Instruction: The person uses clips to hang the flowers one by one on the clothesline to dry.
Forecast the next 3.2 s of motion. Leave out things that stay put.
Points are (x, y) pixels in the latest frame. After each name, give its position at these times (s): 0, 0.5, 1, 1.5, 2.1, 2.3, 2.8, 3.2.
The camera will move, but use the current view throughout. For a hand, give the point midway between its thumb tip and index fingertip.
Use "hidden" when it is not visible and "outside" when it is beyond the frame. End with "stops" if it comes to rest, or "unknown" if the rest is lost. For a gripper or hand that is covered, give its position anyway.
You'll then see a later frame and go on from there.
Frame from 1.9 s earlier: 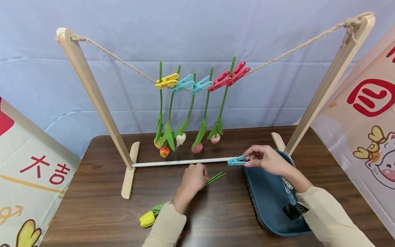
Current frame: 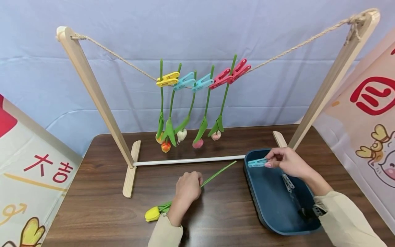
light blue clothespin: (257, 163) (258, 163) (259, 162) (260, 163) (264, 151) (266, 135) (265, 98) (263, 70)
pale blue tulip: (200, 187) (203, 180) (214, 161) (226, 135) (233, 115) (234, 112) (235, 109) (235, 109)
left hand: (201, 187) (205, 180) (216, 162) (227, 139) (236, 118) (237, 116) (237, 113) (237, 112)
right hand: (270, 163) (270, 163) (271, 162) (272, 162) (276, 150) (279, 135) (279, 96) (279, 69)

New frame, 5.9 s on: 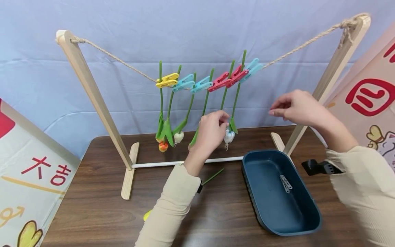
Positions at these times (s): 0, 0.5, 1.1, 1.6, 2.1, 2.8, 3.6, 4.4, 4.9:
pale gray clothespin: (286, 183) (286, 183) (286, 183) (284, 187) (281, 187) (273, 184) (233, 172) (238, 165) (252, 166)
yellow tulip: (147, 215) (147, 215) (147, 215) (147, 215) (147, 215) (147, 215) (147, 215) (147, 215) (193, 190)
left hand: (233, 120) (226, 138) (217, 163) (213, 170) (213, 172) (214, 173) (231, 171) (208, 181) (197, 187)
right hand: (274, 112) (278, 148) (288, 179) (290, 183) (289, 184) (284, 182) (241, 169) (249, 166) (263, 166)

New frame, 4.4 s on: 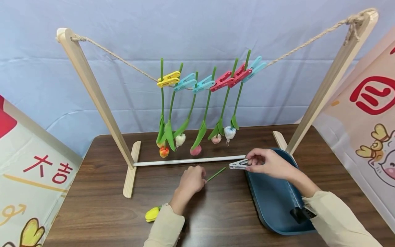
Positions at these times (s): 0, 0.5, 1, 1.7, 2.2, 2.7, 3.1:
pale gray clothespin: (240, 165) (254, 165) (267, 159) (266, 144) (270, 112) (278, 69) hidden
yellow tulip: (193, 190) (194, 189) (204, 176) (236, 128) (242, 116) (246, 111) hidden
left hand: (210, 180) (198, 186) (208, 175) (238, 132) (245, 118) (250, 115) unknown
right hand: (251, 165) (265, 165) (279, 158) (278, 142) (281, 113) (295, 68) unknown

